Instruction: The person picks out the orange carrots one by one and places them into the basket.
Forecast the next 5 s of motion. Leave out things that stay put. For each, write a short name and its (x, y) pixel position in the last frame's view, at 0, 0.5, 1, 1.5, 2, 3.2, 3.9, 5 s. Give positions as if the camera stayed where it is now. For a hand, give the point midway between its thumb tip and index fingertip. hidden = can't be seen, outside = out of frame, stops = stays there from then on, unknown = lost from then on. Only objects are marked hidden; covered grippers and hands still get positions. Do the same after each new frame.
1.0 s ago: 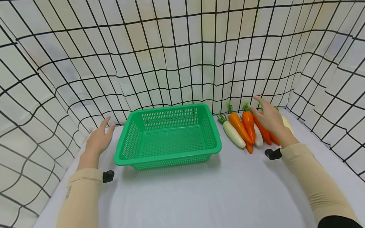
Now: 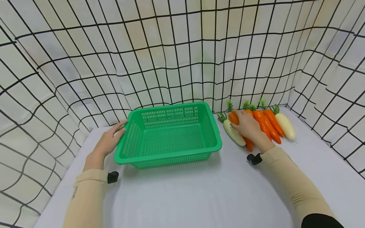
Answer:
orange carrot with green top: (237, 122) (235, 124) (238, 123) (238, 117) (228, 113) (189, 117) (185, 128) (188, 137)
right hand: (224, 116) (223, 116) (224, 114) (224, 108) (213, 101) (178, 105) (173, 116) (180, 130)

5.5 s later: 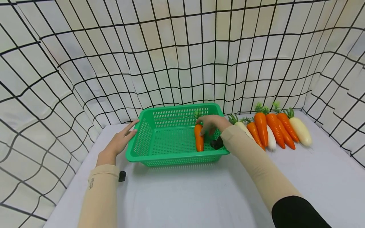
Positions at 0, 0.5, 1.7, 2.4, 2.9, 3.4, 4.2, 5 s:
orange carrot with green top: (262, 128) (262, 128) (262, 128) (261, 129) (261, 129) (259, 121) (229, 105) (195, 111)
right hand: (191, 129) (192, 120) (248, 111) (250, 117) (249, 117) (249, 107) (221, 90) (187, 98)

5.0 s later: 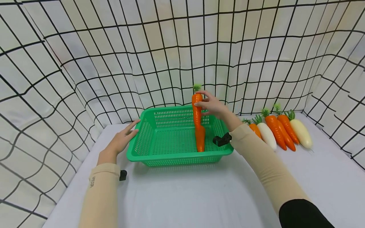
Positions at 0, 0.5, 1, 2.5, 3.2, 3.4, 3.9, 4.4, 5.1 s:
orange carrot with green top: (197, 111) (190, 119) (189, 129) (197, 138) stops
right hand: (189, 98) (179, 108) (178, 118) (187, 129) (194, 114) (202, 109) (229, 113) (243, 124) (241, 126)

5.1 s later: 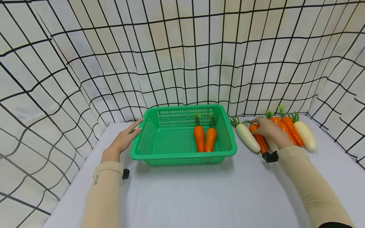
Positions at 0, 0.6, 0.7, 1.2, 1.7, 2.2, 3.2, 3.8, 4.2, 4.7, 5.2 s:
orange carrot with bent green stem: (259, 138) (260, 136) (260, 135) (260, 132) (260, 124) (250, 107) (204, 111) (192, 128) (191, 134) (192, 139) (192, 140)
right hand: (244, 127) (244, 123) (245, 121) (246, 119) (247, 111) (236, 94) (193, 96) (181, 110) (180, 117) (181, 124) (181, 128)

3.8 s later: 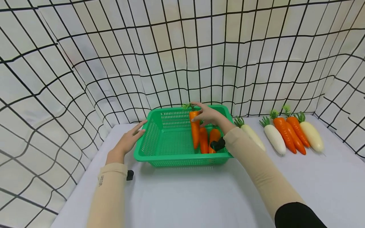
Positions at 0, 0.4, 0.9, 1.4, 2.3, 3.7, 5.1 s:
orange carrot with bent green stem: (195, 129) (194, 134) (195, 139) stops
right hand: (184, 111) (183, 118) (184, 125) (184, 129) (190, 111) (272, 118) (274, 111)

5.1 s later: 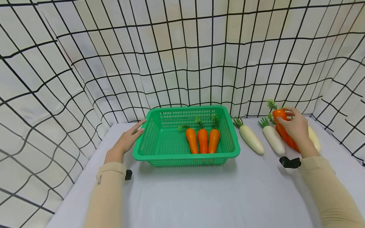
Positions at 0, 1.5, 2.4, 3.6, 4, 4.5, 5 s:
orange carrot with green top: (284, 127) (228, 106) (197, 119) (180, 130) (173, 134) (166, 136) (162, 142)
right hand: (273, 112) (222, 90) (187, 103) (170, 118) (163, 122) (161, 124) (159, 133)

